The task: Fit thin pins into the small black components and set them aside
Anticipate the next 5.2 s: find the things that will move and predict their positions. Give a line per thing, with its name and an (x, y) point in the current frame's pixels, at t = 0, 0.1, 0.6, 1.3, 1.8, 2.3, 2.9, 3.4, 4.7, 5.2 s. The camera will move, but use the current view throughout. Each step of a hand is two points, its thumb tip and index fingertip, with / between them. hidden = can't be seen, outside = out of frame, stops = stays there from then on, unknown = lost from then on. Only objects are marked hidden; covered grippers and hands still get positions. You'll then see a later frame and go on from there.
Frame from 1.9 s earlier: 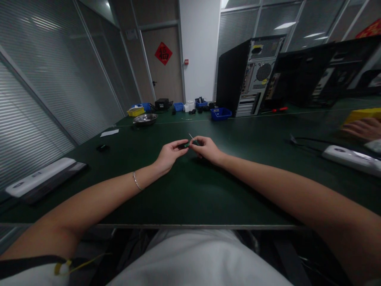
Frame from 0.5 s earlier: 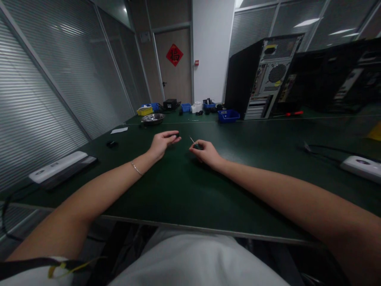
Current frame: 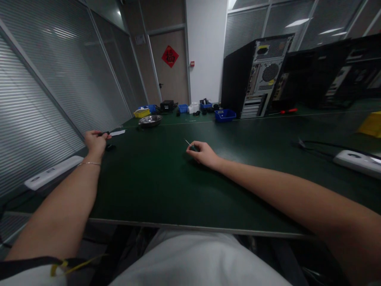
small black plastic component: (106, 133) (114, 132) (183, 152) (182, 151) (182, 148) (184, 150) (185, 143) (184, 145) stops
green-handled tool with thin metal tip: (192, 147) (192, 147) (198, 143) (193, 152) (193, 149) (191, 149) (196, 144) (194, 146) stops
left hand: (107, 129)/(106, 136) (119, 128)/(119, 134) (184, 151)/(186, 149) (180, 152)/(182, 148) (180, 152)/(183, 146) (180, 152)/(184, 147) (184, 147)/(186, 141) (183, 148)/(186, 141) (184, 147)/(187, 143) (184, 148)/(187, 144)
right hand: (187, 152)/(187, 151) (187, 152)/(187, 152) (195, 146)/(193, 143) (190, 155)/(187, 152) (191, 150)/(189, 150) (190, 152)/(187, 148) (196, 148)/(193, 144) (194, 150)/(190, 146) stops

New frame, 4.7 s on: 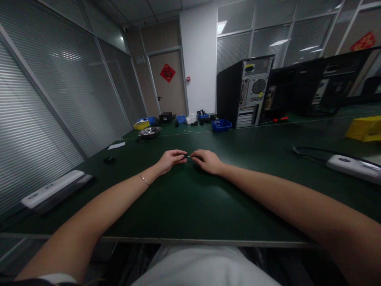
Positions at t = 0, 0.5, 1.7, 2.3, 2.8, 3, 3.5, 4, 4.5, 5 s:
small black plastic component: (185, 156) (185, 157) (184, 153) (179, 147) (185, 151) (185, 152) (186, 156) (186, 155) (184, 151) (121, 142)
left hand: (184, 158)/(186, 153) (184, 158)/(186, 154) (182, 154)/(181, 150) (181, 153)/(181, 149) (183, 152)/(187, 150) (184, 154)/(187, 151) (184, 155)/(189, 152) (185, 155)/(188, 152) (181, 151)/(184, 149) (120, 144)/(117, 142)

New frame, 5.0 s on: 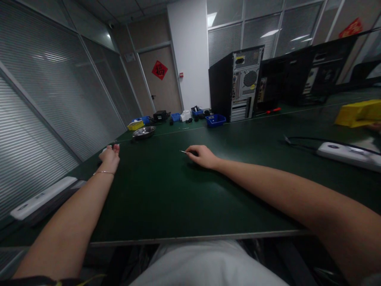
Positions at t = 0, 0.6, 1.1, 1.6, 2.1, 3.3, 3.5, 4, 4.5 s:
small black plastic component: (114, 145) (122, 145) (180, 150) (180, 151) (179, 153) stops
left hand: (112, 147)/(109, 146) (120, 144)/(121, 143) (177, 149)/(181, 148) (179, 153)/(181, 148) (180, 155)/(181, 149) stops

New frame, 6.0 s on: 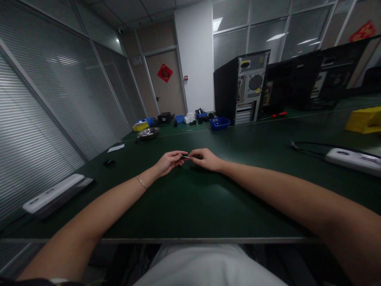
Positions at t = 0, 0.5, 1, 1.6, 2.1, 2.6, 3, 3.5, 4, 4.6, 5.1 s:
small black plastic component: (184, 156) (182, 151) (179, 152) (178, 149) (183, 152) (183, 154) (184, 156) (184, 157) (183, 154) stops
left hand: (182, 156)/(187, 154) (180, 154)/(180, 150) (178, 151)/(179, 145) (177, 152)/(179, 146) (180, 154)/(183, 150) (182, 155)/(184, 151) (181, 156)/(185, 153) (181, 155)/(185, 154) (180, 155)/(183, 150) stops
right hand: (192, 160)/(188, 160) (191, 158)/(189, 158) (191, 157)/(189, 157) (191, 158)/(188, 157) (191, 157)/(189, 157) (192, 158)/(189, 158) (192, 159)/(188, 159) (192, 158)/(189, 158) (189, 164)/(187, 160) (193, 174)/(189, 171) (191, 165)/(189, 161)

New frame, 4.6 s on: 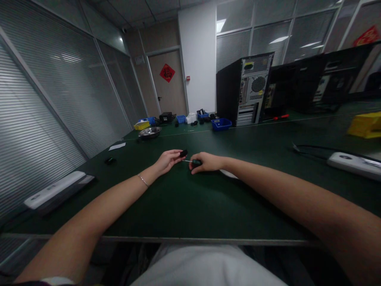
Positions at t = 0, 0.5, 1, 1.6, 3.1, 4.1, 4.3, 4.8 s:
small black plastic component: (184, 153) (183, 153) (180, 152) (184, 153) (187, 154) (137, 143) (133, 144) (124, 145)
green-handled tool with thin metal tip: (194, 162) (195, 155) (198, 150) (198, 148) (195, 149) stops
left hand: (180, 155)/(183, 151) (180, 156)/(183, 150) (180, 157)/(183, 151) (183, 159)/(186, 147) (189, 161)/(190, 152) (137, 143)/(136, 140) unknown
right hand: (194, 175)/(191, 171) (192, 165)/(191, 161) (192, 157)/(193, 154) (192, 156)/(192, 153) (190, 156)/(190, 152) stops

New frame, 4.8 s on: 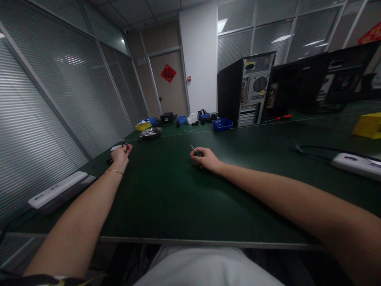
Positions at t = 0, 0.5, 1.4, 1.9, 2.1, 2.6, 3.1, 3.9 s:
small black plastic component: (126, 145) (124, 146) (180, 154) (183, 155) (184, 155) (183, 157) (184, 157) (182, 155)
left hand: (127, 147)/(125, 145) (125, 148)/(123, 146) (180, 156)/(183, 152) (182, 157)/(185, 153) (182, 157)/(185, 154) (181, 159)/(184, 155) (181, 158)/(184, 154) (180, 156)/(180, 152)

